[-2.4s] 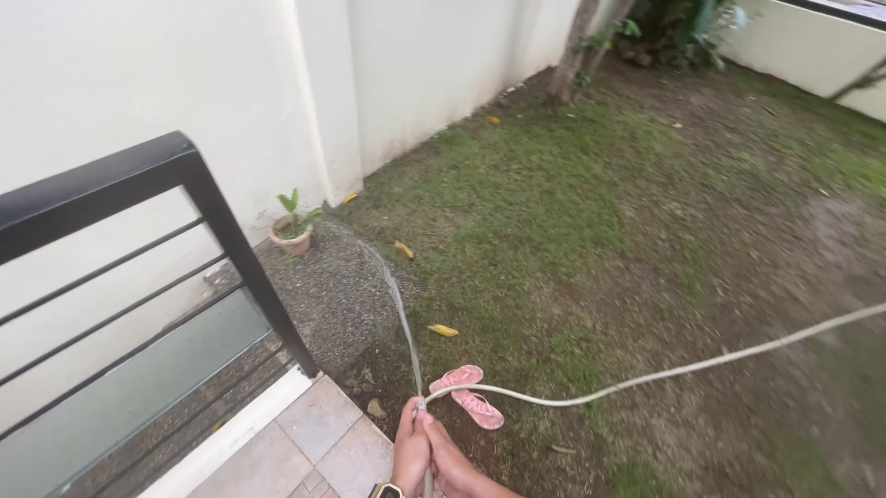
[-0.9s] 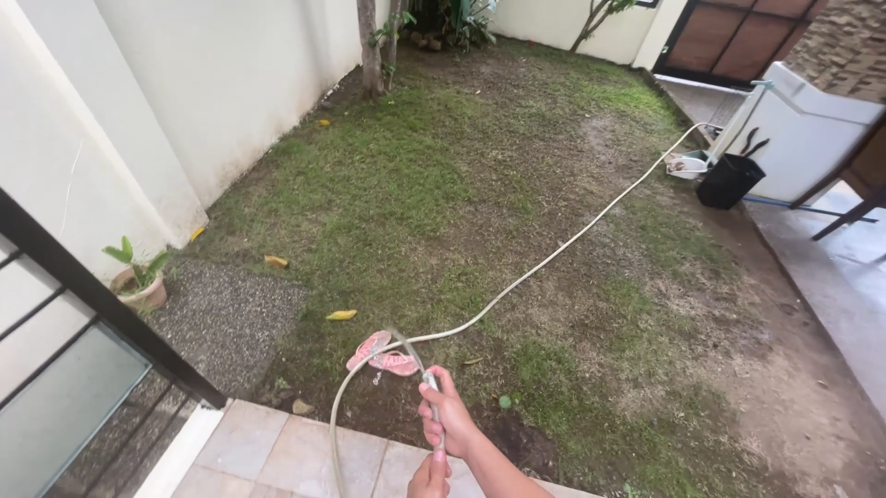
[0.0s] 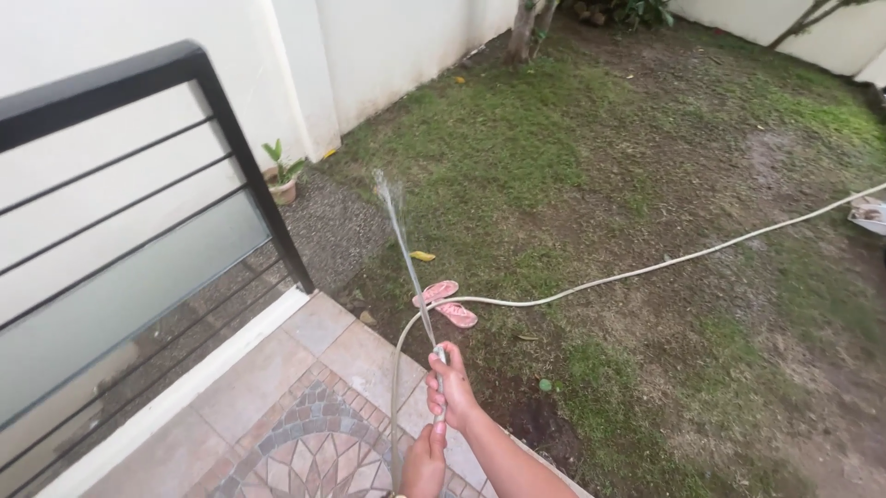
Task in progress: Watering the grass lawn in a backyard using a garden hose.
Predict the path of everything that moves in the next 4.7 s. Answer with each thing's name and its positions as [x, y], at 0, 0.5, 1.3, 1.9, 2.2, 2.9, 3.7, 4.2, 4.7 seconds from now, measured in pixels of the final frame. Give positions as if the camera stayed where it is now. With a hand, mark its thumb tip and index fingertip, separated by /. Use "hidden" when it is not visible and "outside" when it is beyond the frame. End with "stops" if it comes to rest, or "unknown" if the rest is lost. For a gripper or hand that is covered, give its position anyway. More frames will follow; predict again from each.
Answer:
white garden hose: [533, 303] [532, 303] [535, 301] [548, 304] [549, 303] [539, 301] [544, 304] stops
left hand: [440, 420]/[446, 440] [435, 418]/[438, 437] [440, 422]/[437, 424] [492, 445]/[485, 457] [504, 456]/[493, 466] [503, 459]/[495, 466] [493, 454]/[488, 460] [492, 449]/[486, 455] [487, 442]/[482, 444]
right hand: [430, 354]/[434, 353] [425, 349]/[427, 347] [427, 352]/[428, 353] [497, 371]/[499, 376] [518, 385]/[521, 389] [506, 387]/[510, 392] [485, 382]/[489, 388] [490, 376]/[491, 380] [483, 369]/[483, 372]

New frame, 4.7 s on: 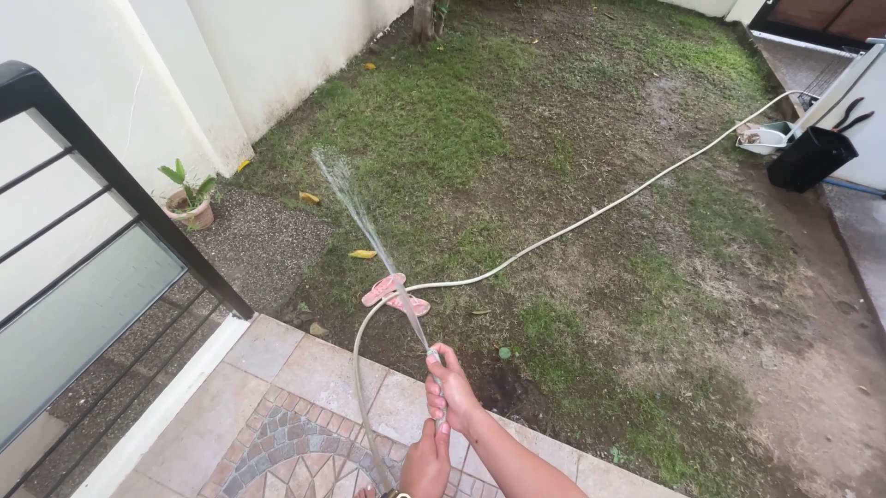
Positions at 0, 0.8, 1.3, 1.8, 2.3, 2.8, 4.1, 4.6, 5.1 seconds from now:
white garden hose: [482, 278] [477, 274] [442, 282] [450, 292] [466, 316] [466, 323] [444, 304] stops
left hand: [446, 422]/[443, 425] [434, 458]/[435, 467] outside outside outside outside outside stops
right hand: [426, 354]/[427, 358] [439, 388]/[441, 390] [427, 485]/[432, 482] outside outside outside outside outside outside

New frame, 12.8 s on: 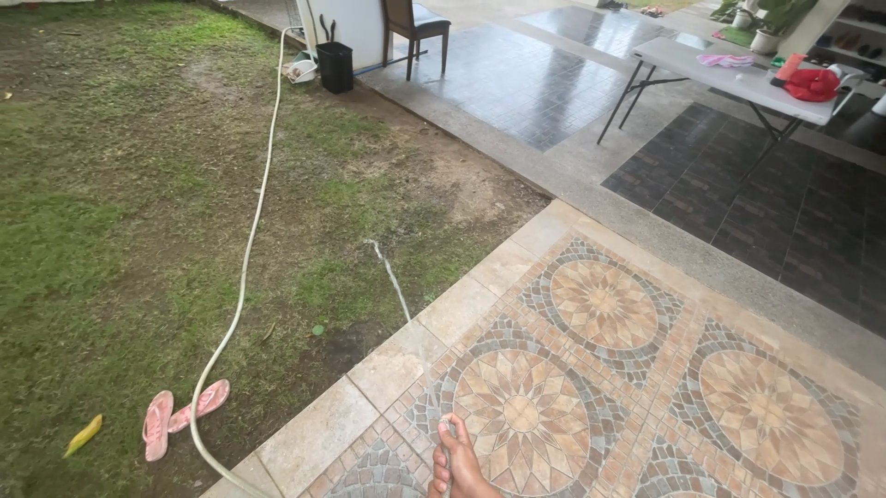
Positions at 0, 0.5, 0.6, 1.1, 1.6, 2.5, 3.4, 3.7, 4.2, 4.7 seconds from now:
white garden hose: [241, 304] [224, 311] [221, 313] [205, 333] [217, 348] [183, 408] [144, 445] [163, 423] [218, 392] [222, 375]
right hand: [437, 420]/[437, 417] [412, 434]/[412, 427] [403, 436]/[403, 434] [369, 437]/[361, 433] [380, 476]/[373, 470] outside outside outside outside outside

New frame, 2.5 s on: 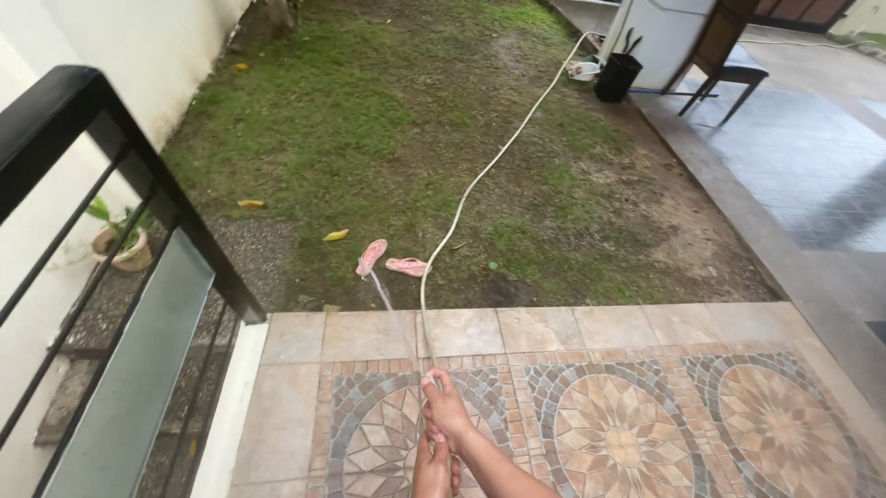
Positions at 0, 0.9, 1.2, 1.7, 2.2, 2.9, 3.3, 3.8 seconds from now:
white garden hose: [454, 225] [424, 232] [436, 229] [470, 232] [475, 225] [452, 203] [455, 199] [490, 205]
left hand: [442, 427]/[447, 425] [408, 450]/[406, 443] [458, 467]/[455, 456] [537, 465]/[528, 458] [528, 438]/[519, 434] [479, 388]/[479, 378] [507, 393]/[511, 413] [574, 396]/[572, 415]
right hand: [424, 376]/[426, 380] [413, 396]/[414, 402] [476, 421]/[473, 424] [540, 408]/[540, 413] [522, 385]/[524, 390] [506, 340]/[505, 336] [542, 310]/[541, 313] [609, 320]/[608, 326]

